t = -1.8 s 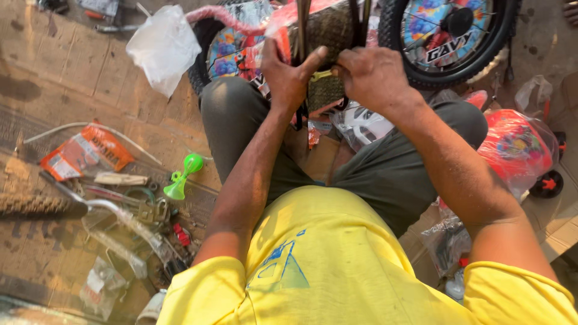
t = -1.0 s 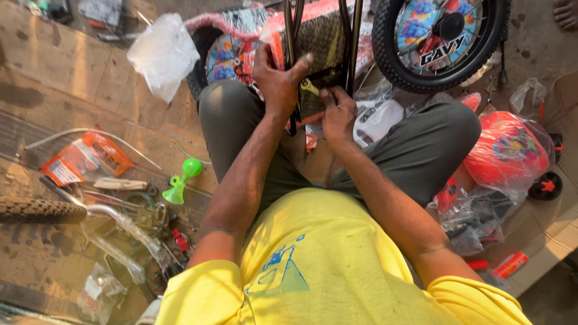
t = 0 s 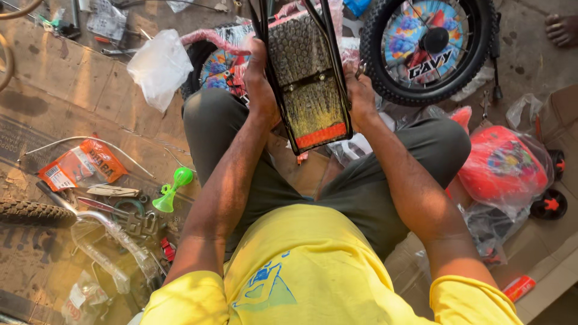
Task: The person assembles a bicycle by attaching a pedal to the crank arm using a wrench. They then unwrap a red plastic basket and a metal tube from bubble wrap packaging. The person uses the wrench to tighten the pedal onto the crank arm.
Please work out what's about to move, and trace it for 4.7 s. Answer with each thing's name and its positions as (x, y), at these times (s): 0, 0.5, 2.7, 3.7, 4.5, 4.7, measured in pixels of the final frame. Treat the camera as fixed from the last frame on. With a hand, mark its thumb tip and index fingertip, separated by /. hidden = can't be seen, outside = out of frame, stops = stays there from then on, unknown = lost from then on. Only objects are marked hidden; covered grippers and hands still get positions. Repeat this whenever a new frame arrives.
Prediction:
black carrier rack with red bubble-wrapped pad: (305, 81) (313, 71) (308, 22) stops
red and white plastic backrest in clear wrap: hidden hidden (424, 175) (450, 56) (404, 66) (410, 73)
left hand: (255, 51)/(280, 46) (299, 62)/(285, 55) (373, 60)/(386, 38) (374, 69)/(383, 40) (344, 83)/(357, 54) (350, 90)/(364, 61)
right hand: (349, 63)/(339, 78) (364, 56)/(355, 53) unknown

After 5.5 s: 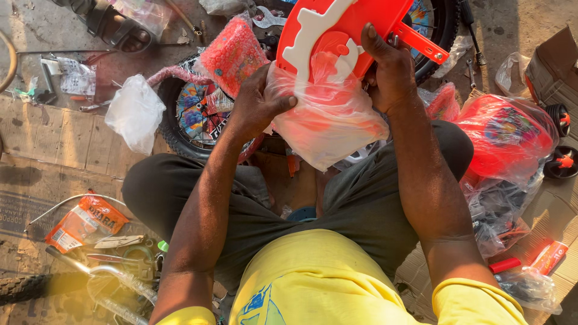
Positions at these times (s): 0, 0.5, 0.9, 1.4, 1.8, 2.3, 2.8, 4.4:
red and white plastic backrest in clear wrap: (334, 63) (325, 60) (311, 72) (352, 77) (539, 213) (389, 249) stops
left hand: (298, 102)/(289, 67) (297, 97)/(289, 68) (287, 83)/(273, 55) (309, 34)/(294, 12) unknown
right hand: (372, 29)/(369, 41) (364, 35)/(362, 37) (331, 59)/(328, 56) (344, 95)/(354, 58) (479, 198)/(495, 180) (379, 257)/(383, 250) (455, 261)/(452, 262) unknown

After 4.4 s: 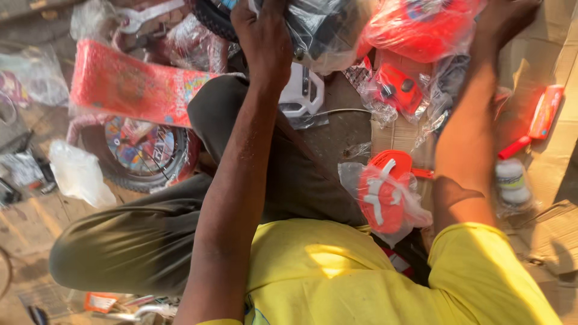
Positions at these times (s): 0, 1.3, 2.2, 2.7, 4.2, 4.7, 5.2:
red saddle in plastic bag: (420, 23) (317, 110) (339, 136) (339, 136) hidden hidden hidden
metal seat post tube with clamp: hidden hidden hidden hidden (126, 131) (137, 119) (124, 118)
clear plastic bag with red logo: hidden hidden hidden (326, 3) (88, 147) (76, 136) (72, 133)
left hand: outside/(279, 4) (329, 61)/(324, 59) outside outside (102, 132)/(117, 119) (103, 126)/(111, 106) (97, 125)/(109, 125)

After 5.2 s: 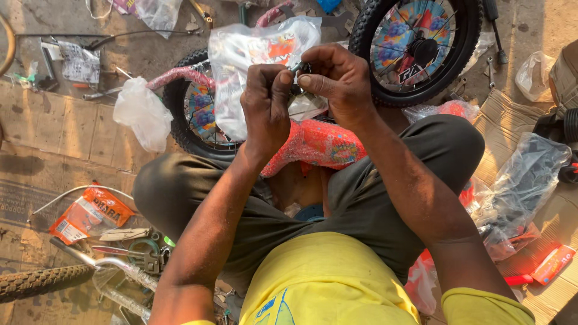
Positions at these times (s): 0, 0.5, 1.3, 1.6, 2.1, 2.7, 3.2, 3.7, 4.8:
metal seat post tube with clamp: (298, 79) (283, 92) (283, 95) (284, 91) (287, 93) (292, 97) (288, 91) (285, 90) (288, 93)
clear plastic bag with red logo: (257, 63) (250, 68) stops
left hand: (285, 72)/(281, 76) (261, 73)/(272, 85) (265, 72)/(273, 87) (264, 73)/(273, 87) (274, 72)/(282, 82) (278, 73)/(284, 87) (272, 72)/(278, 92) stops
right hand: (304, 80)/(304, 58) (289, 86)/(287, 69) (294, 100)/(288, 96) (290, 102)/(291, 85) (293, 91)/(295, 75) (296, 89)/(294, 80) (302, 90)/(302, 75) (294, 100)/(292, 80) (291, 93)/(294, 79)

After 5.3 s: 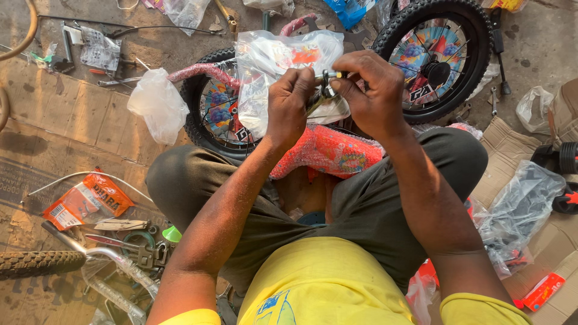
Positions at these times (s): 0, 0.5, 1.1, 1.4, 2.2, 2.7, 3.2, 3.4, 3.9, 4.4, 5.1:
metal seat post tube with clamp: (323, 90) (331, 87) (329, 89) (329, 88) (329, 87) (322, 95) (322, 97) (324, 91) (322, 85) (330, 79) (322, 90)
clear plastic bag with red logo: (280, 67) (282, 65) (282, 63) (282, 62) (280, 66) (277, 67) (277, 68) (276, 67) (275, 62) (296, 68) (269, 71)
left hand: (311, 70)/(319, 77) (322, 79)/(320, 76) (316, 70)/(320, 82) (311, 75)/(317, 85) (322, 81)/(316, 77) (310, 71)/(318, 93) (310, 70)/(315, 89) (312, 74)/(313, 86) (298, 60)/(309, 78) (250, 43)/(260, 50) (323, 105)/(308, 96)
right hand: (333, 77)/(339, 64) (341, 78)/(342, 63) (338, 81)/(341, 65) (339, 78)/(343, 64) (345, 79)/(340, 61) (336, 87)/(333, 73) (335, 95)/(332, 76) (333, 81)/(332, 67) (343, 53)/(335, 51) (369, 33)/(352, 40) (334, 35)/(319, 48)

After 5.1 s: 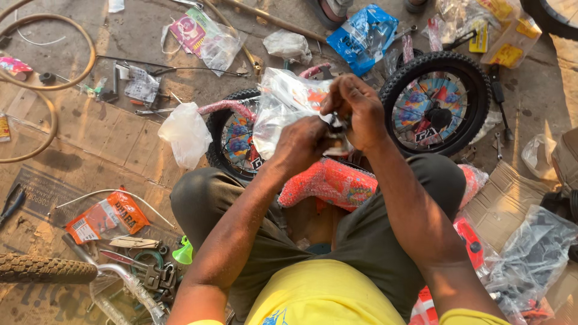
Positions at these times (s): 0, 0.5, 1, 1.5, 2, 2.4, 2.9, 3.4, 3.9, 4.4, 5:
metal seat post tube with clamp: (336, 126) (330, 126) (326, 127) (329, 128) (328, 119) (331, 130) (321, 145) (323, 141) (327, 106) stops
clear plastic bag with red logo: (289, 107) (289, 98) (278, 102) (285, 99) (282, 101) (289, 54) (288, 110) (282, 117) (284, 84) (277, 73) (289, 101)
left hand: (336, 139)/(322, 131) (330, 139)/(320, 127) (327, 138)/(319, 126) (328, 141)/(321, 125) (339, 138)/(323, 126) (334, 145)/(326, 129) (334, 168)/(324, 153) (338, 161)/(326, 149) (348, 131)/(330, 121) (335, 129)/(324, 118) (343, 134)/(334, 121)
right hand: (349, 80)/(335, 90) (331, 79)/(319, 96) (326, 83)/(314, 97) (327, 77)/(324, 104) (326, 73)/(323, 91) (341, 101)/(334, 114) (319, 111)/(318, 124) (311, 92)/(312, 112) (398, 109)/(391, 99) (320, 130)/(327, 107) (328, 122)/(327, 104)

